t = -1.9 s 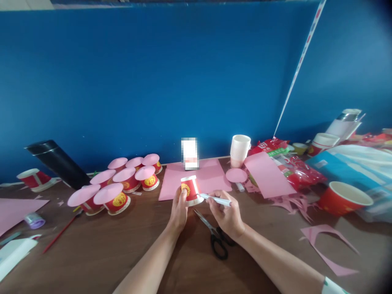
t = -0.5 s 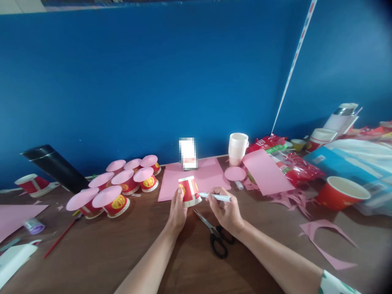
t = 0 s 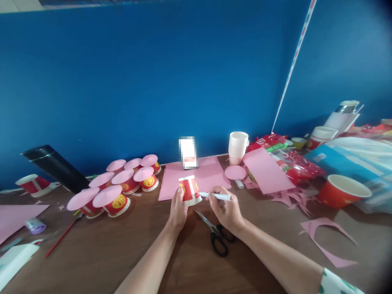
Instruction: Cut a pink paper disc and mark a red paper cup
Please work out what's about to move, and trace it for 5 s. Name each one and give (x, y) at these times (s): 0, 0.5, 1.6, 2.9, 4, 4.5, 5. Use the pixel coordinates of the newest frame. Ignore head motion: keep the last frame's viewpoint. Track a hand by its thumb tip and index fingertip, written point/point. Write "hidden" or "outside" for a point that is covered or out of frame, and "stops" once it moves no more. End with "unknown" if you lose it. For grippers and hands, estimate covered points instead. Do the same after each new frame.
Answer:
red paper cup with white stripe: (190, 190) (190, 191) (188, 190) (188, 190) (183, 187) stops
white marker pen: (216, 196) (216, 196) (219, 192) (214, 195) (214, 194) (216, 183) (220, 183)
right hand: (212, 196)/(209, 197) (212, 196)/(210, 198) (217, 190)/(215, 195) (211, 197)/(204, 189) (211, 196)/(204, 188) (215, 191)/(209, 180) (216, 188)/(214, 177)

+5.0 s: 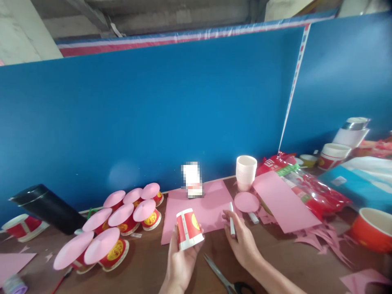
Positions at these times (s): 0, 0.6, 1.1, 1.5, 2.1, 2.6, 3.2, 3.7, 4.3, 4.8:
white marker pen: (232, 220) (231, 219) (230, 220) (230, 220) (230, 219) (231, 220) (233, 220) (235, 246) stops
right hand: (229, 227)/(224, 212) (228, 229)/(224, 213) (228, 227)/(223, 214) (227, 227)/(223, 214) (227, 228)/(224, 213) (227, 228)/(223, 213) (232, 229)/(224, 213) (234, 247)/(224, 236) (232, 247)/(227, 247) (231, 249)/(223, 243)

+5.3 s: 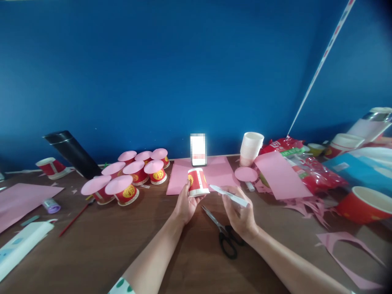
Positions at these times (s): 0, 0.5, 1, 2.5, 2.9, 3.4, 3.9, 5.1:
red paper cup with white stripe: (198, 182) (198, 183) (199, 182) (199, 183) (199, 183) (199, 183) (203, 187) (204, 188)
left hand: (190, 180)/(197, 176) (188, 180)/(196, 176) (190, 180)/(198, 177) (190, 180)/(199, 177) (191, 181)/(197, 176) (192, 182)/(199, 179) (195, 183)/(202, 184) (198, 184)/(203, 184)
right hand: (225, 197)/(221, 190) (227, 196)/(221, 190) (227, 197)/(221, 192) (226, 198)/(221, 194) (223, 201)/(217, 196) (223, 201)/(217, 196) (227, 198)/(220, 200) (223, 200)/(219, 203)

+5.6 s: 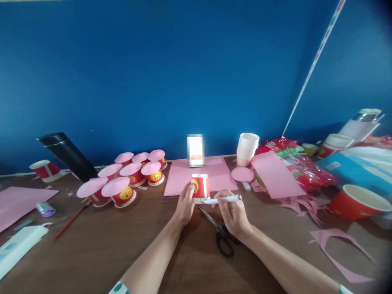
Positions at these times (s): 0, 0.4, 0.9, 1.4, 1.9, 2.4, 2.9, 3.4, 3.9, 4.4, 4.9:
right hand: (220, 199)/(216, 203) (220, 198)/(216, 202) (222, 197)/(217, 201) (223, 195)/(218, 200) (223, 195)/(219, 200) (224, 195)/(219, 200) (223, 195)/(218, 200) (223, 195)/(218, 200) (222, 201)/(215, 194) (215, 205)/(210, 202) (219, 202)/(214, 198)

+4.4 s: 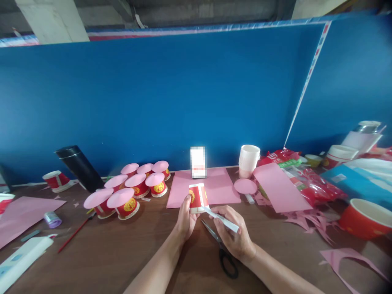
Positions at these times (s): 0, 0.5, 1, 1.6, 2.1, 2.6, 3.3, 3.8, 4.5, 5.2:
white marker pen: (221, 219) (225, 215) (227, 215) (226, 218) (227, 216) (228, 213) (228, 213) (224, 219) (225, 218) (222, 221)
right hand: (218, 219)/(212, 215) (222, 215)/(216, 211) (223, 214)/(218, 212) (221, 217)/(217, 216) (222, 215)/(218, 213) (223, 212)/(220, 210) (223, 213)/(219, 212) (219, 218)/(214, 216) (221, 217)/(217, 216) (219, 219)/(214, 216)

